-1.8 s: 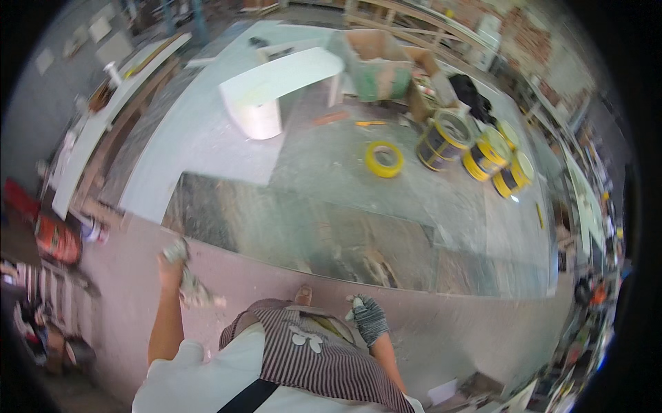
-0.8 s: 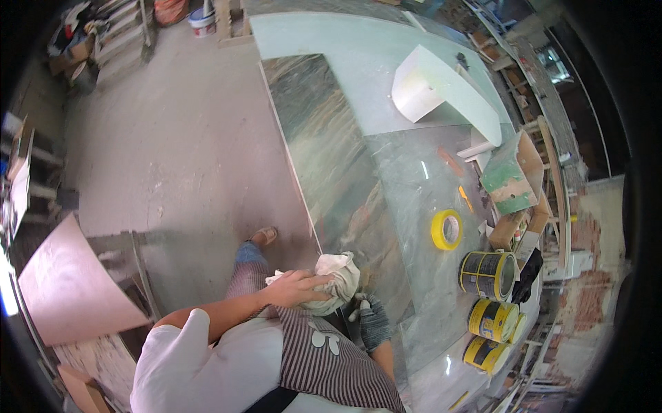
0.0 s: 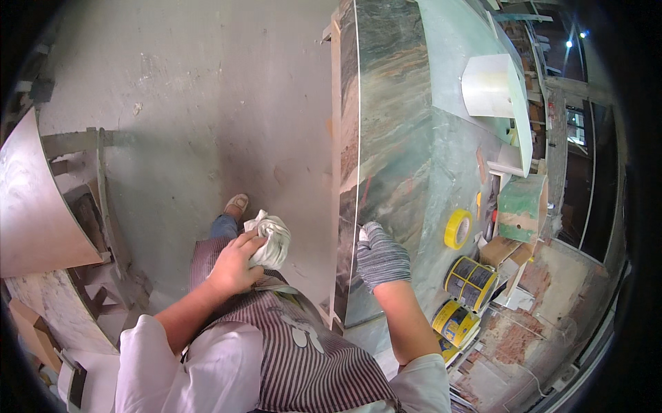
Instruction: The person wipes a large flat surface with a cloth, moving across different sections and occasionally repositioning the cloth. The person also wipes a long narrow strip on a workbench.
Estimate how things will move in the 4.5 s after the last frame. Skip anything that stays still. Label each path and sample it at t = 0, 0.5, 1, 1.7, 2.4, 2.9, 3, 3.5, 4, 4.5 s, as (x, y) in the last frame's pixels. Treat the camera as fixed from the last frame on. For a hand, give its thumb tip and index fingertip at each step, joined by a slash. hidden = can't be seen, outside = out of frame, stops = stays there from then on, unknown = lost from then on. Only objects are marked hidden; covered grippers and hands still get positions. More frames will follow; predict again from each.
crumpled white cloth: (269, 240) (254, 250) (256, 274) (251, 283) (253, 288) (249, 289) (254, 292) (259, 287) (387, 223) (387, 220)
left hand: (258, 268)/(263, 239) (248, 276)/(248, 249) (253, 299)/(250, 275) (249, 306)/(244, 283) (249, 310)/(246, 288) (246, 311)/(242, 289) (250, 312)/(246, 290) (251, 307)/(249, 285) (368, 244)/(397, 231) (367, 244)/(395, 229)
right hand: (362, 231)/(366, 236) (366, 229)/(374, 227) (373, 235)/(376, 229) (370, 275)/(375, 268) (363, 308)/(370, 303) (361, 311)/(368, 305) (359, 314)/(367, 309) (351, 321)/(346, 316) (339, 307)/(333, 305) (336, 300)/(334, 300)

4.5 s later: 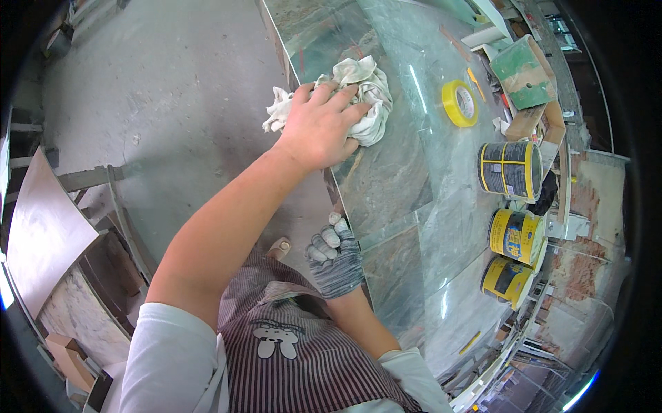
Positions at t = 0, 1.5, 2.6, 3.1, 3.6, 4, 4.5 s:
crumpled white cloth: (354, 98) (355, 99) (305, 155) (339, 171) (309, 75) (283, 15) outside
left hand: (348, 136)/(368, 104) (340, 133)/(362, 103) (307, 200)/(297, 169) (348, 229)/(343, 192) (328, 83)/(313, 60) (296, 13)/(282, 3) outside
right hand: (341, 221)/(337, 220) (344, 228)/(341, 229) (416, 152)/(405, 148) (415, 151)/(408, 149) (412, 172)/(408, 168) (403, 178)/(401, 179) (386, 136)/(387, 147)

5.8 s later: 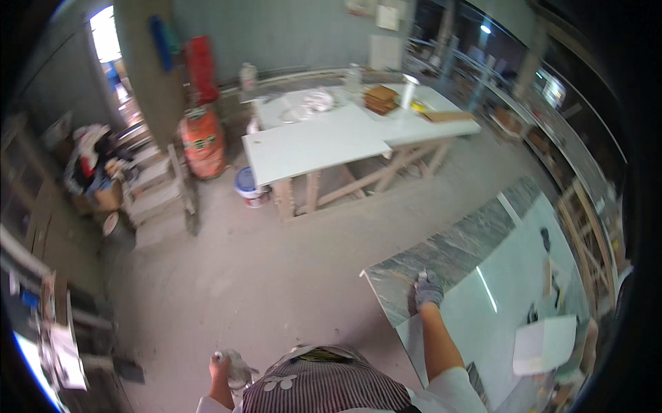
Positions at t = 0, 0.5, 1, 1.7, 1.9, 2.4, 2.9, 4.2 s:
crumpled white cloth: (237, 372) (262, 264) (323, 225) (442, 231) (451, 228) (468, 214) (464, 191) (503, 231)
left hand: (228, 357)/(217, 356) (267, 255)/(258, 247) (327, 222)/(327, 215) (434, 232)/(444, 229) (448, 230)/(457, 225) (473, 209)/(474, 207) (465, 190)/(471, 189) (488, 232)/(497, 236)
right hand: (420, 273)/(423, 274) (435, 262)/(432, 265) (435, 273)/(433, 275) (432, 300)/(428, 305) (435, 302)/(429, 305) (445, 293)/(445, 290) (472, 208)/(468, 207) (472, 210)/(473, 208)

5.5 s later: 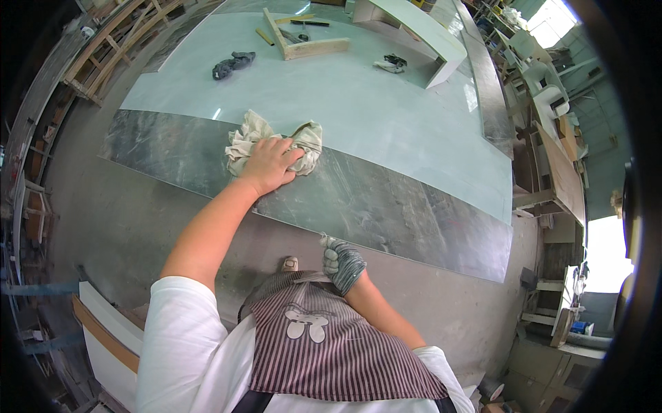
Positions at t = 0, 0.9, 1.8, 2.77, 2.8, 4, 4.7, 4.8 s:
crumpled white cloth: (269, 145) (317, 166) (312, 167) (305, 164) (305, 164) (413, 207) stops
small metal scraper blade: (325, 240) (359, 252) (403, 267) (441, 276) (443, 276) (439, 282) (449, 285) (452, 284)
left hand: (290, 172)/(300, 152) (342, 191)/(349, 173) (329, 190)/(338, 169) (318, 184)/(326, 163) (319, 184)/(327, 163) (427, 225)/(434, 206) stops
right hand: (327, 240)/(323, 241) (362, 252)/(360, 253) (403, 265)/(400, 268) (440, 273)/(438, 275) (442, 274)/(440, 275) (434, 297)/(429, 291) (446, 293)/(442, 291) (450, 290)/(446, 291)

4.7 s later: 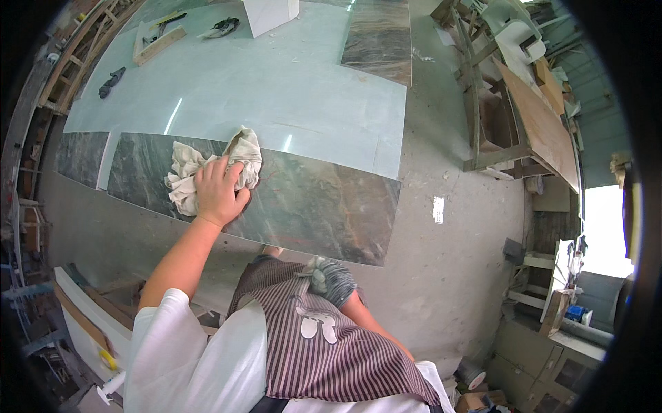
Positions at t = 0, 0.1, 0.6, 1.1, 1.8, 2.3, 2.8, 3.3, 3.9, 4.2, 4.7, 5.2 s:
crumpled white cloth: (211, 170) (212, 169) (209, 168) (210, 167) (206, 168) (320, 232) (133, 222) (227, 216) (376, 259) (315, 261) (308, 243) (308, 242)
small metal scraper blade: (313, 261) (317, 261) hidden hidden hidden (439, 253) hidden hidden (419, 236) (389, 235) hidden hidden
left hand: (242, 187)/(240, 163) (241, 186)/(240, 163) (237, 183)/(235, 161) (233, 182)/(233, 160) (234, 180)/(232, 158) (348, 266)/(354, 259) (128, 207)/(115, 209) (256, 227)/(234, 216) (397, 281)/(386, 262) (337, 260)/(314, 253) (329, 228)/(299, 231) (329, 228)/(297, 230)
right hand: (305, 271)/(304, 268) (312, 268)/(308, 268) (334, 283)/(328, 277) (346, 281)/(339, 275) (437, 292)/(435, 297) (444, 255)/(439, 252) (421, 229)/(414, 230) (389, 205)/(382, 217) (413, 227)/(410, 228) (392, 238)/(389, 231) (379, 242)/(381, 238) (384, 242)/(382, 239)

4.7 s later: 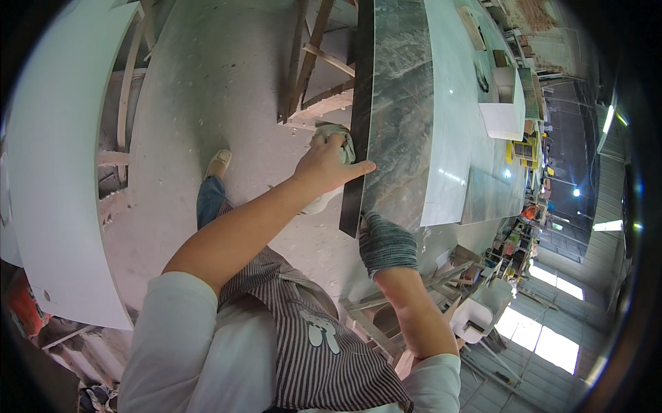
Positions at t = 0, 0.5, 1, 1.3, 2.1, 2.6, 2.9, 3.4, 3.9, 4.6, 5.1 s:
crumpled white cloth: (332, 150) (335, 149) (336, 150) (337, 148) (369, 78) (315, 175) (359, 162) (363, 55) (362, 8) outside outside
small metal scraper blade: hidden hidden hidden hidden (379, 278) (382, 260) (384, 248) (379, 155) hidden hidden hidden
left hand: (371, 170)/(336, 139) (374, 170)/(340, 136) (375, 169)/(343, 136) (375, 171)/(345, 137) (381, 112)/(377, 92) (308, 199)/(317, 186) (362, 208)/(369, 196) (370, 74)/(374, 67) (372, 21)/(375, 15) outside outside
right hand: (370, 227)/(370, 228) (369, 232)/(370, 230) (373, 230)/(374, 228) (369, 234)/(371, 230) (380, 279)/(380, 277) (392, 279)/(386, 276) (388, 250)/(381, 248) (383, 157)/(378, 157) (408, 87)/(404, 93) (408, 16)/(404, 22) (398, 9)/(394, 13)

